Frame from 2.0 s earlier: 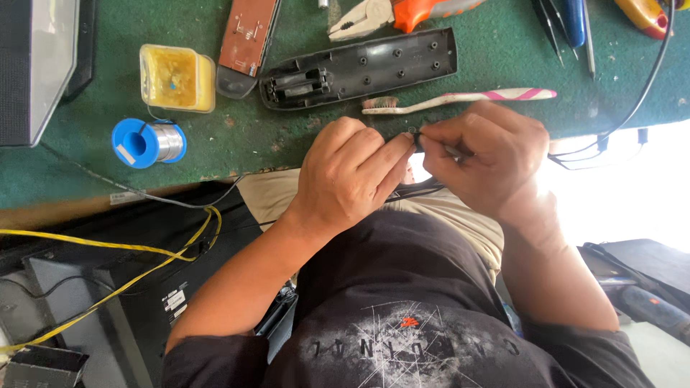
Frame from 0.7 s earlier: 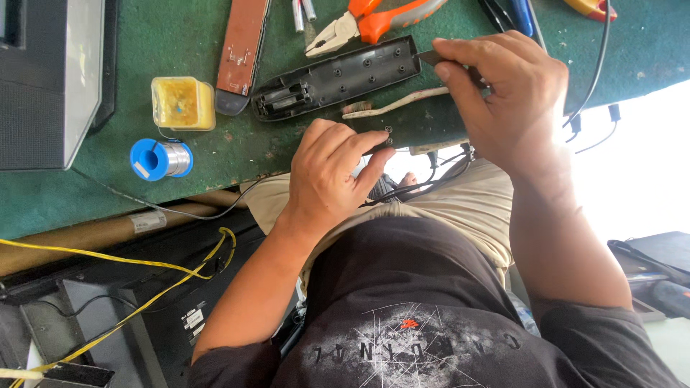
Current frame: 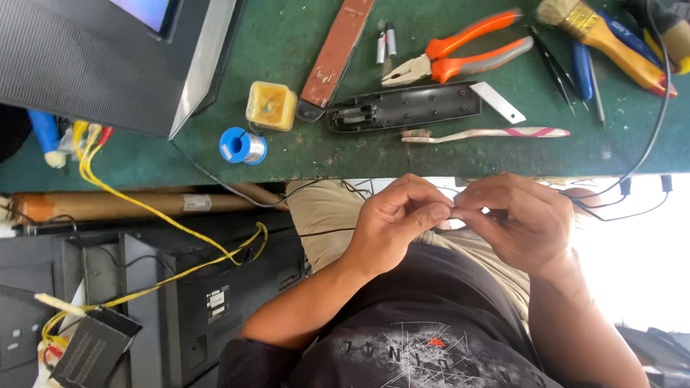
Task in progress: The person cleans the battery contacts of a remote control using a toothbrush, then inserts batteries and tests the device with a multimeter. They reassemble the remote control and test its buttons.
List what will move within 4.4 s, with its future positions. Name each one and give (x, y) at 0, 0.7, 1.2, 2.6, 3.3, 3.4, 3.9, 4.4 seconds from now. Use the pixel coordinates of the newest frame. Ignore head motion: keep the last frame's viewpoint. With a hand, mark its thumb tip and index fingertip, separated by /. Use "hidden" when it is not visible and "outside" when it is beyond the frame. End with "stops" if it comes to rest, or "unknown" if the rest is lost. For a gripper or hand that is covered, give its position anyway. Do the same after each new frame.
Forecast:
black remote control back cover: (404, 108) (417, 107) (320, 65) (358, 108) (356, 109) (350, 104) (356, 105) (362, 104)
pink and white toothbrush: (485, 134) (485, 134) (485, 134) (482, 94) (425, 175) (428, 178) (444, 190) (445, 178)
small metal battery spring contact: (453, 204) (478, 155) hidden hidden hidden hidden hidden hidden
left hand: (444, 210)/(448, 207) (371, 137)/(382, 80) (301, 140)/(338, 104) (374, 154)/(385, 100) (372, 158)/(395, 133) (369, 157)/(393, 133) (378, 155)/(399, 132) (380, 162)/(403, 137)
right hand: (455, 214)/(464, 206) (485, 161)/(491, 160) (479, 125)/(484, 127) (498, 105)/(497, 83) (450, 195)/(437, 179) (454, 199)/(434, 179) (462, 203)/(451, 188) (450, 193)/(452, 189)

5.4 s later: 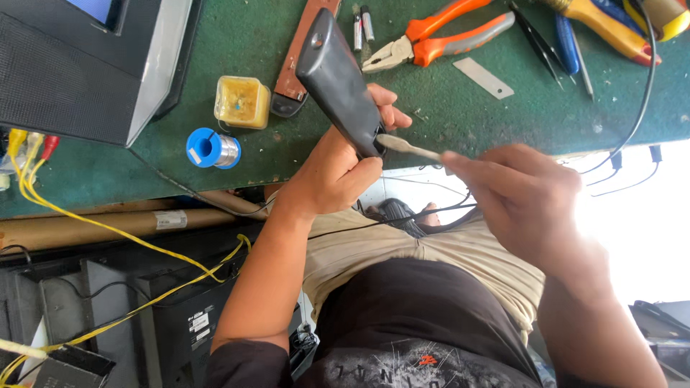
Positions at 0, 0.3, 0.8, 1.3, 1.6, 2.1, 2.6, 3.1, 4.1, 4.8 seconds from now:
black remote control back cover: (339, 86) (332, 81) (335, 83) (344, 88) (344, 93) (357, 119) (391, 179) (319, 54) (303, 60) (314, 121)
pink and white toothbrush: (444, 160) (442, 160) (442, 164) (444, 172) (446, 165) (523, 101) (535, 19) stops
small metal battery spring contact: hidden hidden hidden hidden hidden hidden hidden hidden (405, 137) (425, 124)
left hand: (366, 155)/(390, 128) (364, 153)/(389, 121) (368, 156)/(393, 117) (367, 160)/(394, 131) (369, 161)/(391, 136) (374, 164)/(397, 129) (388, 160)/(407, 119) (392, 132)/(346, 90) (298, 127)/(310, 59) (379, 155)/(332, 58)
right hand: (461, 170)/(450, 161) (451, 177)/(449, 171) (450, 182)/(460, 188) (460, 186)/(443, 174) (467, 182)/(458, 170) (551, 128)/(538, 112) (509, 58)/(515, 63) (419, 122)/(426, 111) (414, 143)/(423, 138) (414, 147)/(430, 118)

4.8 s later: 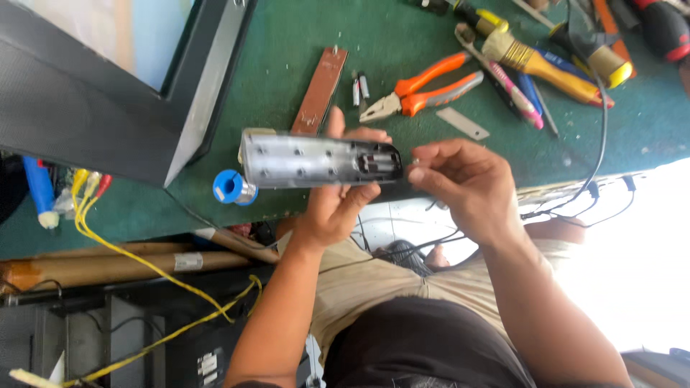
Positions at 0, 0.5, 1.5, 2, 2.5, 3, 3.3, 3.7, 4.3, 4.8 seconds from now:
black remote control back cover: (321, 161) (333, 178) (328, 160) (324, 162) (326, 173) (326, 180) (326, 183) (322, 184) (341, 197) (317, 169)
small metal battery spring contact: (415, 162) (412, 163) (405, 173) (409, 171) (408, 171) (409, 167) (408, 170) (410, 169) (412, 172) (405, 174)
left hand: (375, 187)/(335, 113) (384, 195)/(364, 125) (374, 193)/(369, 133) (370, 191)/(364, 132) (373, 195)/(365, 136) (373, 197)/(364, 138) (374, 197)/(362, 141) (369, 198)/(359, 142) (382, 206)/(371, 147) (365, 196)/(356, 135)
right hand: (407, 181)/(419, 157) (412, 178)/(419, 156) (410, 188)/(407, 167) (414, 180)/(411, 164) (413, 181)/(410, 165) (413, 181)/(415, 163) (415, 181)/(415, 166) (413, 182)/(418, 163) (415, 180)/(422, 165) (406, 186)/(411, 168)

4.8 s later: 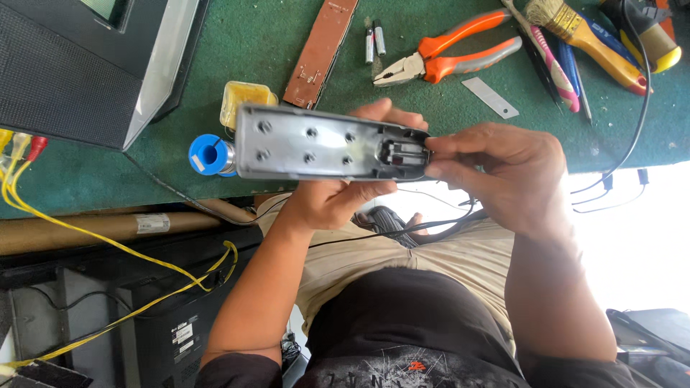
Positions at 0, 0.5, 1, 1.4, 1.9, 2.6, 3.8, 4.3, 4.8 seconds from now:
black remote control back cover: (332, 145) (332, 144) (335, 157) (339, 177) (348, 204) (551, 183) (392, 181) (424, 132) (438, 130)
left hand: (389, 183)/(386, 106) (386, 181)/(385, 105) (389, 190)/(389, 118) (393, 207)/(392, 128) (411, 235)/(385, 153) (452, 243)/(453, 217) (446, 237)/(425, 232) (402, 183)/(396, 177) (396, 174)/(391, 173)
right hand: (428, 168)/(436, 148) (430, 155)/(445, 141) (426, 170)/(449, 148) (437, 175)/(444, 155) (440, 234)/(463, 201) (456, 232)/(454, 233) (437, 229)/(441, 216) (564, 92)/(571, 86) (548, 76)/(552, 75)

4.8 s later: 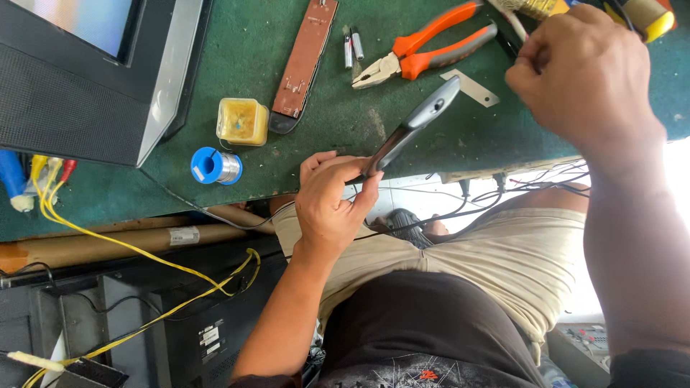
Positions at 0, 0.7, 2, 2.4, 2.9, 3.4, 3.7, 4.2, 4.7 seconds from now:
black remote control back cover: (412, 125) (415, 120) (433, 122) (435, 119) (429, 108) (421, 103) (398, 96) (424, 108) (428, 117)
black tweezers: (507, 45) hidden (421, 177) (408, 167) (404, 165) (424, 182) (419, 187) (428, 185) (411, 175)
right hand: (533, 60)/(537, 58) (536, 84)/(524, 70) (434, 183)/(433, 173) (423, 176)/(420, 166) (414, 175)/(417, 162) (418, 186)/(422, 171) (413, 193)/(421, 180) (427, 180)/(424, 177) (418, 184)/(426, 177)

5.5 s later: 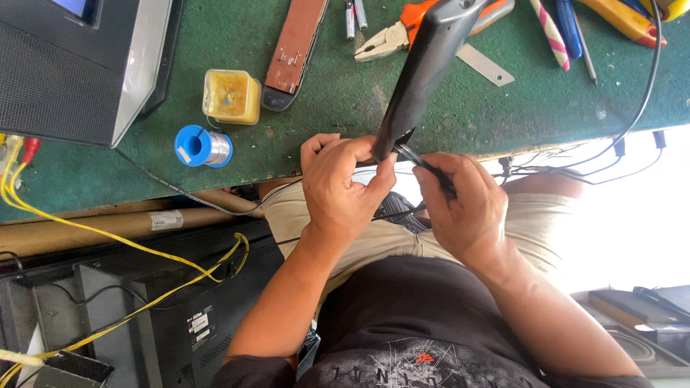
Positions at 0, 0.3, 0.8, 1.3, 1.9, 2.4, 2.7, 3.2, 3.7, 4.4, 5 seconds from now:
black remote control back cover: (422, 73) (424, 72) (440, 89) (454, 98) (459, 102) (438, 87) (432, 82) (418, 78) (415, 75) (422, 77) (413, 82)
black tweezers: (429, 167) (454, 166) (433, 160) (415, 156) (431, 165) (432, 170) (425, 173) (415, 172) (414, 169) (446, 183) (429, 184)
right hand: (417, 168)/(427, 160) (437, 163)/(444, 153) (431, 162)/(433, 157) (442, 152)/(453, 180) (430, 168)/(431, 158) (426, 173)/(431, 166) (418, 174)/(427, 167) (408, 175)/(420, 169) (411, 171)/(419, 167) (418, 186)/(423, 161) (417, 192)/(400, 154)

